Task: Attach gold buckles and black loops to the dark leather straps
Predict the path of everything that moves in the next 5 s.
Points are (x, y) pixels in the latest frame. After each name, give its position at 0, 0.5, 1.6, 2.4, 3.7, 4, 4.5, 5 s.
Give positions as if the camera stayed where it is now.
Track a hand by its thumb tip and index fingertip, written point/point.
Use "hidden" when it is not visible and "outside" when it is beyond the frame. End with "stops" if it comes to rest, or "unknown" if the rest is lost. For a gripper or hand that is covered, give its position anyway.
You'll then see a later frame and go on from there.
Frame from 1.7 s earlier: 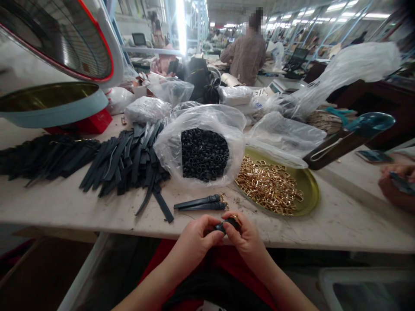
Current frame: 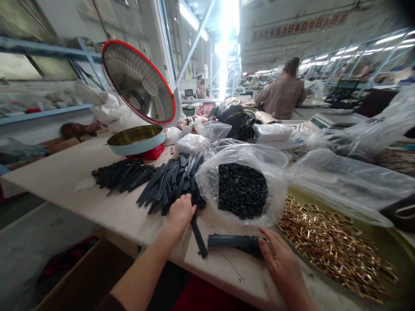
dark leather strap: hidden (185, 197) (232, 278) (257, 269) (255, 255) (256, 250) (258, 266) (266, 274)
gold buckle: hidden hidden hidden hidden (297, 230) (270, 257) (273, 259) (259, 277)
small black loop: hidden hidden (252, 209) (266, 264) (259, 252) hidden hidden hidden
left hand: (196, 206)/(194, 201) (184, 201)/(183, 202) (244, 259)/(243, 242) (254, 271)/(249, 277) (264, 257)/(261, 266) (266, 256)/(263, 261) (261, 270)/(262, 283) (261, 281)/(261, 288)
right hand: (262, 243)/(259, 231) (256, 246)/(251, 236) (251, 206)/(255, 209) (270, 259)/(267, 265) (300, 228)/(300, 236) (275, 259)/(273, 261) (277, 260)/(274, 257) (268, 279)/(267, 282)

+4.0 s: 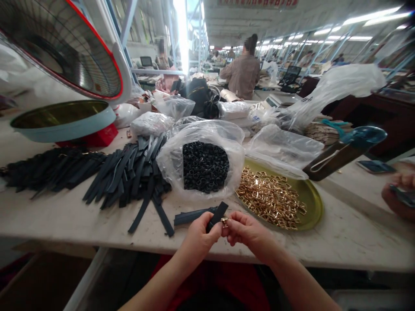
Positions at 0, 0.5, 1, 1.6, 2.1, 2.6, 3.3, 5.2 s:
dark leather strap: (214, 220) (215, 233) (221, 237) (225, 245) (229, 236) (207, 226) (194, 218) (220, 232)
gold buckle: (224, 223) (227, 224) (216, 242) (220, 242) (221, 240) hidden hidden (219, 233)
left hand: (221, 223)/(219, 228) (217, 236)/(219, 246) (218, 245)/(218, 250) (225, 246)/(218, 256) unknown
right hand: (228, 223)/(227, 225) (229, 224)/(229, 222) (222, 242)/(222, 243) (226, 250)/(225, 250) (225, 244)/(226, 242) (223, 210)/(219, 222) (219, 183)/(218, 184) (233, 233)/(224, 234)

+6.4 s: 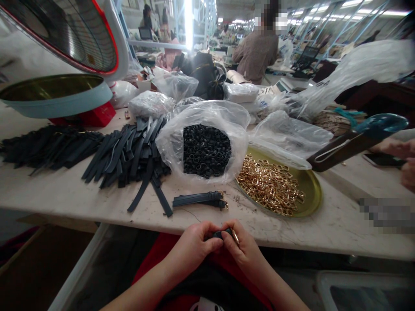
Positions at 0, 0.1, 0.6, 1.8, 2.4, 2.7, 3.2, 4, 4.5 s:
dark leather strap: (219, 235) (217, 238) (220, 246) (222, 246) (213, 223) (210, 216) (190, 197) hidden hidden
dark leather strap: (139, 193) (139, 193) (139, 193) (139, 193) (139, 193) (139, 193) (141, 172) (176, 234) (198, 206)
gold buckle: (234, 235) (234, 238) (236, 248) (240, 243) (226, 223) (220, 215) hidden hidden hidden
small black loop: hidden hidden hidden hidden hidden hidden hidden (211, 164) (216, 193)
left hand: (221, 243)/(223, 239) (221, 246)/(224, 240) (220, 256)/(227, 242) (219, 242)/(214, 259) (215, 228)/(212, 239) (213, 219)/(211, 222) (147, 179)/(146, 173) (187, 219)/(191, 206) (196, 213)/(202, 201)
right hand: (224, 233)/(221, 234) (224, 236)/(221, 237) (227, 248)/(222, 252) (230, 243)/(226, 244) (219, 223)/(213, 215) (216, 217)/(214, 205) (199, 207)/(198, 190) (212, 166)/(210, 167) (220, 190)/(216, 186)

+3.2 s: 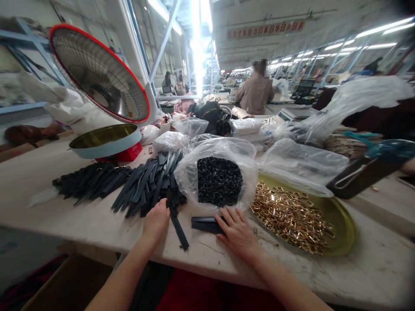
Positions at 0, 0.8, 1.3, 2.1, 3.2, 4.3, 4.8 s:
dark leather strap: (163, 200) (198, 266) (217, 237) (230, 257) (226, 250) (226, 234) (226, 249)
gold buckle: hidden hidden hidden hidden (258, 201) (238, 241) (237, 263)
small black loop: hidden (226, 191) (233, 223) (232, 256) (226, 251) hidden hidden
left hand: (168, 207)/(167, 201) (207, 250)/(209, 235) (215, 243)/(220, 230) (231, 260)/(232, 276) (229, 262)/(235, 250) (234, 236)/(232, 246) (236, 251)/(234, 266)
right hand: (216, 237)/(215, 218) (227, 194)/(225, 195) (236, 219)/(233, 215) (232, 256)/(230, 252) (260, 201)/(259, 205) (234, 248)/(236, 251) (236, 272)/(241, 284)

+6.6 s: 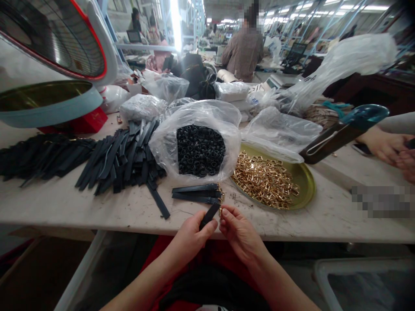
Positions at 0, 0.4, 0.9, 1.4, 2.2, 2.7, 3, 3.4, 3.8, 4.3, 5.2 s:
dark leather strap: (207, 218) (206, 215) (206, 216) (210, 224) (217, 220) (212, 224) (209, 224) (205, 221) (190, 202) (187, 195) (193, 216)
gold buckle: (221, 213) (219, 217) (221, 212) (216, 221) (215, 223) (214, 223) (213, 224) (209, 220) hidden hidden hidden
small black loop: hidden hidden hidden hidden hidden hidden hidden hidden (212, 171) (207, 191) (207, 216)
left hand: (216, 219)/(217, 224) (214, 217)/(217, 219) (213, 216)/(215, 223) (215, 226)/(216, 236) (215, 224)/(213, 232) (213, 226)/(212, 234) (211, 227)/(210, 234) (213, 223)/(204, 232) (201, 206)/(203, 205) (200, 198)/(199, 205) (204, 217)/(202, 212)
right hand: (223, 212)/(222, 209) (216, 222)/(215, 212) (224, 212)/(222, 208) (220, 218)/(217, 212) (221, 218)/(219, 224) (216, 223)/(219, 225) (218, 223)/(216, 225) (214, 220)/(216, 223) (211, 175)/(208, 179) (209, 191)/(208, 192) (210, 214)/(207, 212)

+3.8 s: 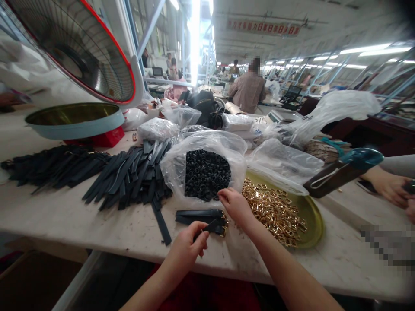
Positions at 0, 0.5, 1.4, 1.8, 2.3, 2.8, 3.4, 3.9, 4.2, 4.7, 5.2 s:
dark leather strap: (203, 231) (202, 223) (206, 247) (211, 253) (219, 263) (221, 261) (216, 240) (196, 229) stops
dark leather strap: hidden hidden hidden hidden hidden hidden hidden hidden (150, 193) (164, 263) (183, 261)
gold buckle: hidden hidden hidden (226, 246) (232, 259) (233, 259) (232, 241) (222, 231) stops
small black loop: (219, 196) (215, 218) (214, 246) (216, 249) (217, 261) (218, 260) hidden hidden hidden hidden hidden
left hand: (208, 233)/(210, 232) (208, 225)/(206, 233) (211, 247)/(209, 240) (215, 255)/(213, 254) (220, 271)/(227, 262) (218, 267)/(223, 259) (217, 244)/(214, 251) (145, 205)/(145, 205) (150, 196)/(148, 199) (164, 213)/(163, 214) (177, 218)/(178, 213)
right hand: (218, 200)/(215, 204) (218, 218)/(216, 219) (217, 244)/(214, 241) (221, 250)/(222, 256) (222, 254)/(220, 258) (224, 255)/(222, 256) (222, 235)/(218, 237) (217, 226)/(219, 216) (216, 227)/(215, 217) (205, 189)/(200, 188) (206, 207)/(210, 208)

